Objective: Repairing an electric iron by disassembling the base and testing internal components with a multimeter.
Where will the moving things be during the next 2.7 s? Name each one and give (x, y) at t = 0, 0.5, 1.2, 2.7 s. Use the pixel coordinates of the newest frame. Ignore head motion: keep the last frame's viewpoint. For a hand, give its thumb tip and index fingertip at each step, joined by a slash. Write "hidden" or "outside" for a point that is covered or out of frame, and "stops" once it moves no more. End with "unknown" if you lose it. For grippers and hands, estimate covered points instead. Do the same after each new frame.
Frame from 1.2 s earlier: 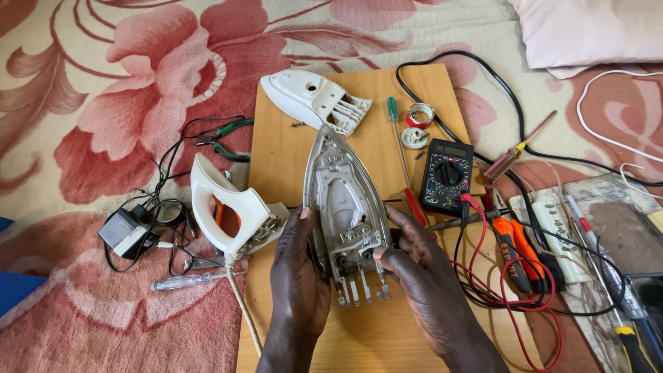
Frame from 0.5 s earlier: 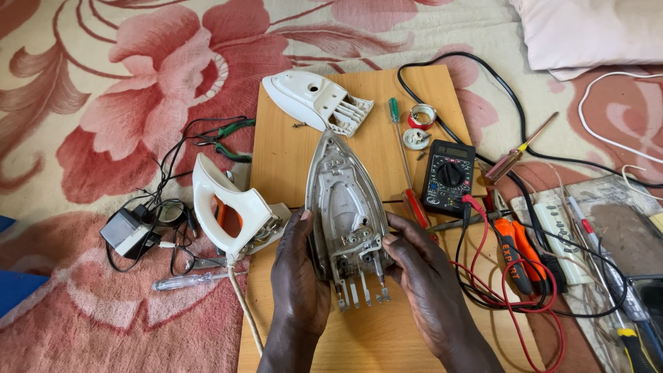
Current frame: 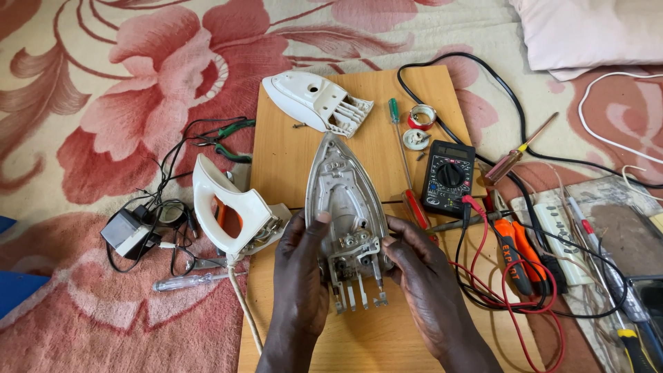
left hand: (328, 217)/(330, 203) (341, 219)/(334, 210) (340, 229)/(336, 210) (340, 227)/(337, 211)

